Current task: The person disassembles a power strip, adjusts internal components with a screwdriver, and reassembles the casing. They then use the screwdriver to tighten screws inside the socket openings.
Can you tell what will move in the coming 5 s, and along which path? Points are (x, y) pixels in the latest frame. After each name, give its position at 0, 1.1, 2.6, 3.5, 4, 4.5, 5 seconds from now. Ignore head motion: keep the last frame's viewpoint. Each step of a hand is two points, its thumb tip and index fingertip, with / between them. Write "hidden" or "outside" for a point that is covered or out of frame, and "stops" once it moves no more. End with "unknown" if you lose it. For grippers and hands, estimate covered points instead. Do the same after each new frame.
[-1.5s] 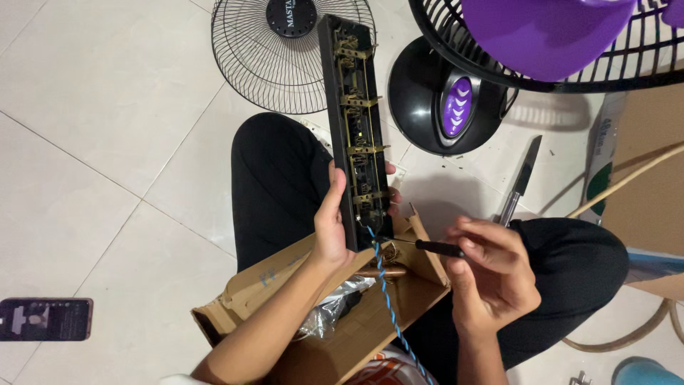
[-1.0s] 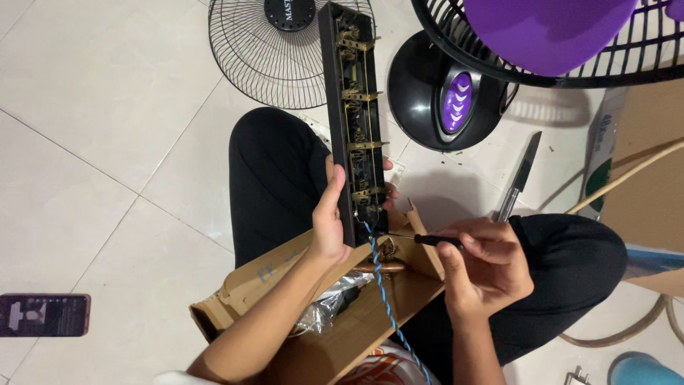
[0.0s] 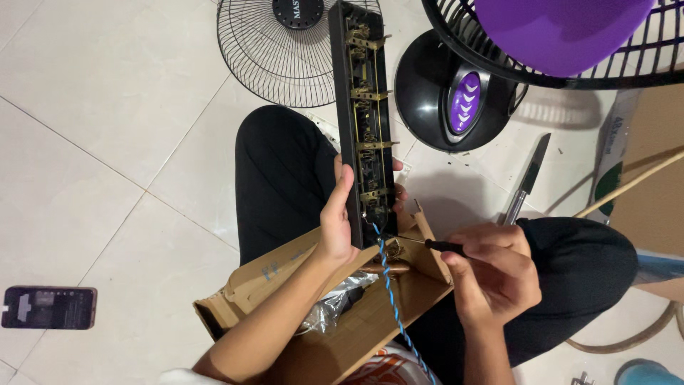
right hand: (443, 247)/(476, 246) (450, 253)/(458, 241) (438, 249)/(473, 253) (445, 258)/(464, 260) (444, 251)/(470, 256) (434, 248)/(461, 259) (485, 292)/(468, 253)

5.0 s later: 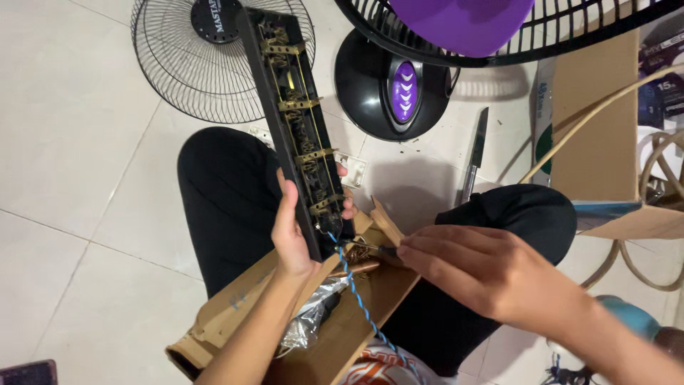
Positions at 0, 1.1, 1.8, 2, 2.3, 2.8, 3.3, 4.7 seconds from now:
left hand: (284, 181)/(321, 161) (289, 188)/(312, 171) (291, 193)/(313, 174) (292, 194)/(312, 173) (287, 194)/(309, 169) (298, 200)/(316, 169) (303, 201)/(320, 171) (307, 202)/(324, 176)
right hand: (438, 278)/(415, 246) (426, 264)/(408, 247) (409, 263)/(418, 264) (424, 274)/(406, 255) (398, 281)/(399, 264) (426, 267)/(412, 255) (390, 265)/(391, 279) (374, 264)/(386, 268)

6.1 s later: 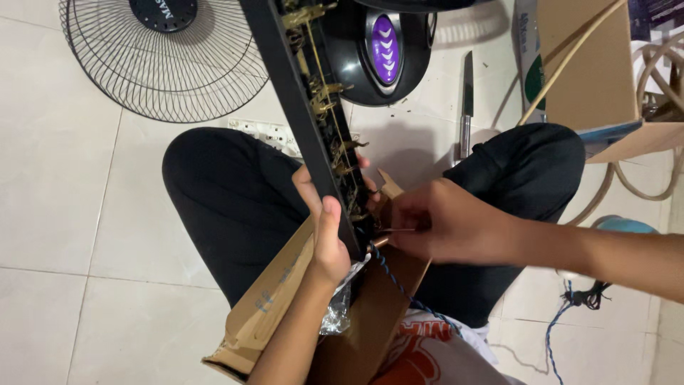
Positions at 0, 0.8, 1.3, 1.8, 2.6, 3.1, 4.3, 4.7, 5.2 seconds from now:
black power strip base with brass contacts: (312, 115) (302, 118) (322, 117) (317, 116) (316, 113) (319, 115) (356, 126) (211, 143) (246, 130)
small black screwdriver: (415, 227) (418, 226) (420, 226) (415, 222) (418, 229) hidden (415, 231) (391, 97) hidden
left hand: (329, 198)/(330, 159) (323, 197)/(324, 159) (335, 197)/(340, 160) (333, 192)/(334, 157) (331, 190)/(336, 158) (336, 193)/(336, 158) (366, 222)/(357, 169) (208, 182)/(253, 135) (219, 162)/(284, 116)
right hand: (405, 241)/(407, 231) (401, 231)/(391, 215) (403, 234)/(406, 228) (403, 238)/(399, 224) (403, 241)/(395, 230) (413, 243)/(397, 231) (392, 226)/(402, 240) (383, 113)/(394, 106) (356, 141)/(360, 111)

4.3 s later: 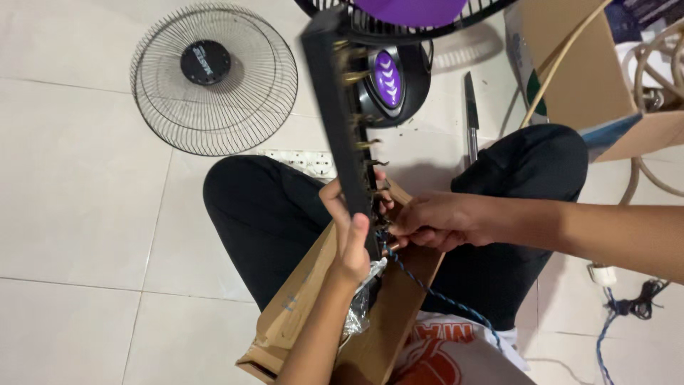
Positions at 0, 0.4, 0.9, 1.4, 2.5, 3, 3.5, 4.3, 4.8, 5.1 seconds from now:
black power strip base with brass contacts: (347, 139) (235, 162) (261, 150) (386, 92) (455, 154) (477, 152) (441, 145) stops
white four-socket power strip cover: (314, 164) (314, 164) (314, 164) (617, 236) hidden (542, 143) (443, 129) (415, 125) (417, 127) (419, 129)
small black screwdriver: (415, 232) (389, 120) hidden hidden hidden (548, 303) (533, 255) (515, 199) stops
left hand: (359, 217)/(353, 176) (232, 193)/(268, 155) (241, 175)/(291, 137) (370, 117)/(439, 87) (428, 135)/(481, 133) (478, 131)/(558, 164) (466, 153)/(477, 154) (436, 151)/(464, 136) stops
right hand: (393, 229)/(404, 242) (383, 133)/(392, 127) (363, 161)/(365, 135) (645, 248)/outside outside (529, 278)/(556, 261) (462, 242)/(525, 203) (473, 198)/(523, 195) (475, 197)/(523, 193) (479, 200)/(521, 195)

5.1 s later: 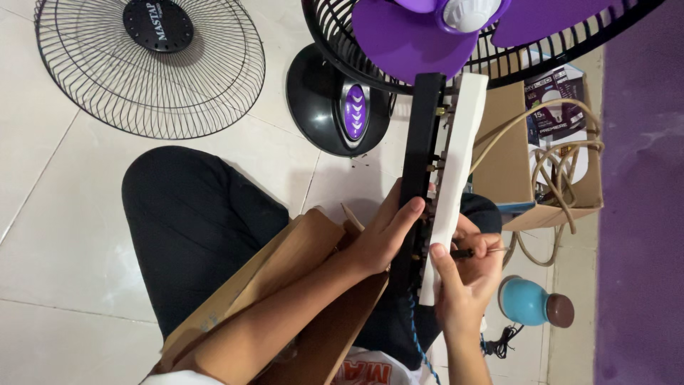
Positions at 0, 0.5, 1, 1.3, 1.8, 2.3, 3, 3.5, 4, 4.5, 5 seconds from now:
black power strip base with brass contacts: (417, 187) (425, 187) (425, 191) (420, 191) (395, 197) (392, 249) (398, 257) (398, 254) (381, 205) (303, 151) (317, 150)
white four-socket power strip cover: (454, 188) (456, 193) (449, 194) (444, 193) (428, 199) (410, 252) (414, 263) (417, 251) (395, 197) (306, 143) (319, 146)
left hand: (419, 199)/(435, 186) (425, 200)/(421, 195) (432, 207)/(421, 194) (444, 227)/(428, 200) (430, 234)/(452, 215) (423, 206)/(458, 148) (431, 218)/(456, 160) (421, 194)/(433, 146) (398, 194)/(402, 139) (328, 182)/(319, 120) (335, 182)/(329, 129)
right hand: (437, 249)/(473, 251) (440, 244)/(468, 245) (432, 249)/(465, 249) (428, 251)/(465, 248) (436, 248)/(442, 232) (417, 291)/(442, 277) (422, 282)/(432, 278) (429, 266)/(434, 269) (430, 213)/(421, 224) (421, 138)/(426, 147) (360, 162)/(357, 162)

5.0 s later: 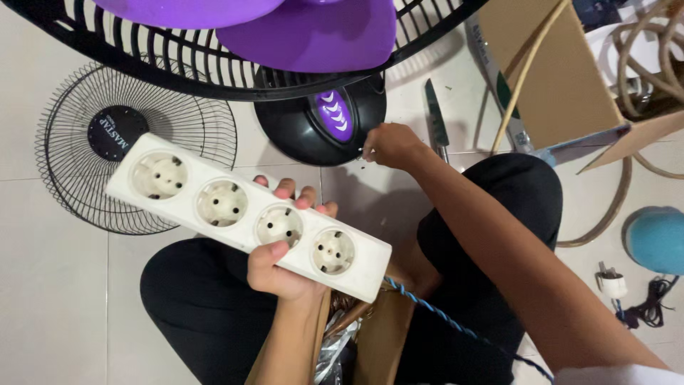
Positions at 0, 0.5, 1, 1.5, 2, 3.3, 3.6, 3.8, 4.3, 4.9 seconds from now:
black power strip base with brass contacts: (249, 221) (260, 219) (262, 222) (259, 224) (273, 218) (270, 235) (270, 234) (274, 233) (270, 233) (266, 226)
white four-socket power strip cover: (250, 216) (261, 214) (263, 217) (259, 218) (274, 214) (279, 208) (281, 208) (285, 207) (280, 207) (266, 218)
small black screwdriver: hidden hidden hidden hidden hidden (398, 273) (395, 275) (394, 271) (396, 278) (448, 253)
small metal screw: hidden hidden hidden (362, 149) hidden hidden hidden hidden hidden (324, 283)
left hand: (279, 250)/(263, 186) (287, 248)/(272, 177) (286, 255)/(275, 182) (281, 255)/(271, 186) (293, 245)/(283, 177) (305, 254)/(314, 188) (307, 253)/(310, 186) (311, 253)/(314, 185) (306, 247)/(313, 186) (276, 259)/(303, 198)
right hand: (373, 158)/(370, 159) (365, 158)/(371, 152) (364, 161)/(369, 162) (374, 160)/(370, 157) (366, 170)/(360, 166) (373, 260)/(354, 256) (374, 263)/(349, 255) (373, 259)/(349, 253) (362, 268)/(348, 249) (457, 274)/(452, 230)

